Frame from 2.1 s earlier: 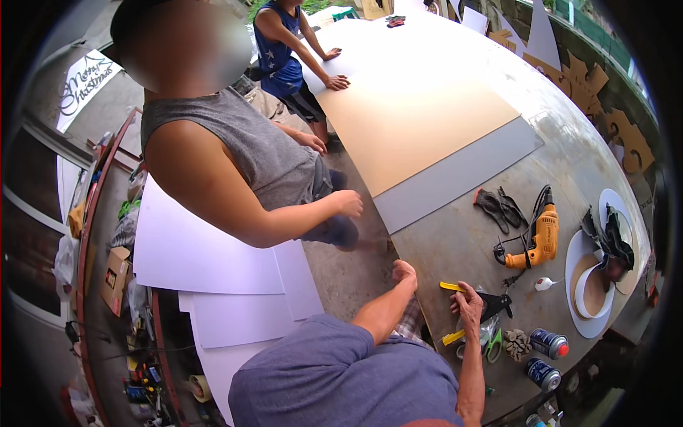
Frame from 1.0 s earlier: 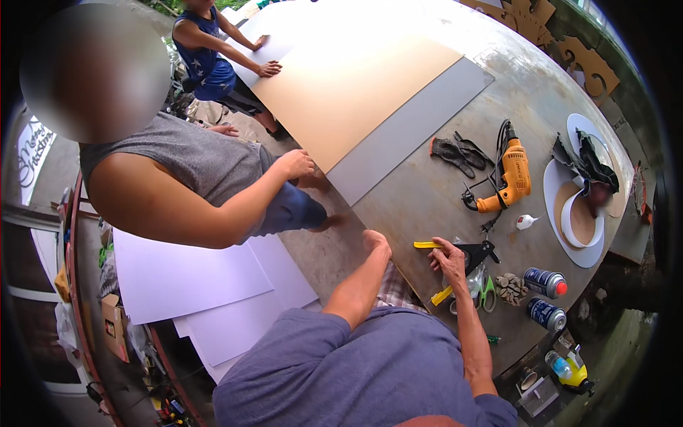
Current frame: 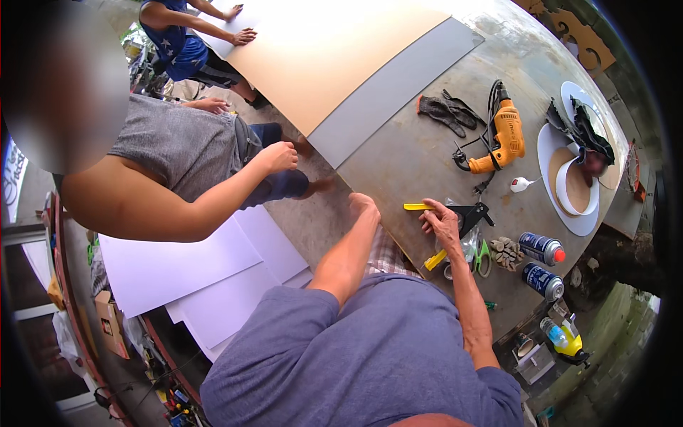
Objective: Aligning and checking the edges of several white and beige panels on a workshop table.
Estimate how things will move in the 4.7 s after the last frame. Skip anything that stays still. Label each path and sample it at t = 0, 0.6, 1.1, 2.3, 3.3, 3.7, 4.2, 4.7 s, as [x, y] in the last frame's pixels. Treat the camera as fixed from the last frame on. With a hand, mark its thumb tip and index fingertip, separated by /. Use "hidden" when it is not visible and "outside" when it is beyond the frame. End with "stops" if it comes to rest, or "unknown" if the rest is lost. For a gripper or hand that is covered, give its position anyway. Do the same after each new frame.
left hand: [351, 198]/[363, 201] [356, 195]/[365, 198] [337, 175]/[335, 173] [340, 170]/[342, 171] [336, 164]/[344, 169] [337, 165]/[346, 171] [339, 164]/[349, 169] [340, 164]/[348, 165]

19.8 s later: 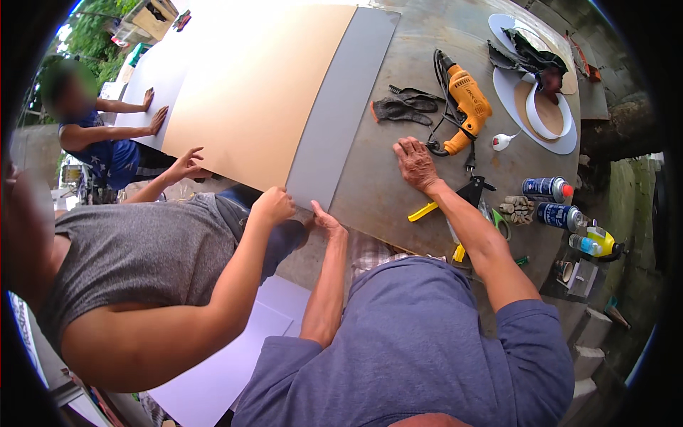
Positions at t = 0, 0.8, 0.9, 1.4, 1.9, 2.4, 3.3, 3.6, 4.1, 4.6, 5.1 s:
left hand: [310, 202]/[320, 197] [320, 199]/[325, 205] [318, 198]/[325, 203] [316, 198]/[324, 200] [314, 199]/[325, 201] [312, 198]/[329, 207] [306, 196]/[314, 202] [312, 199]/[315, 204] [308, 206]/[309, 198] [312, 198]/[330, 205] [313, 197]/[331, 207]

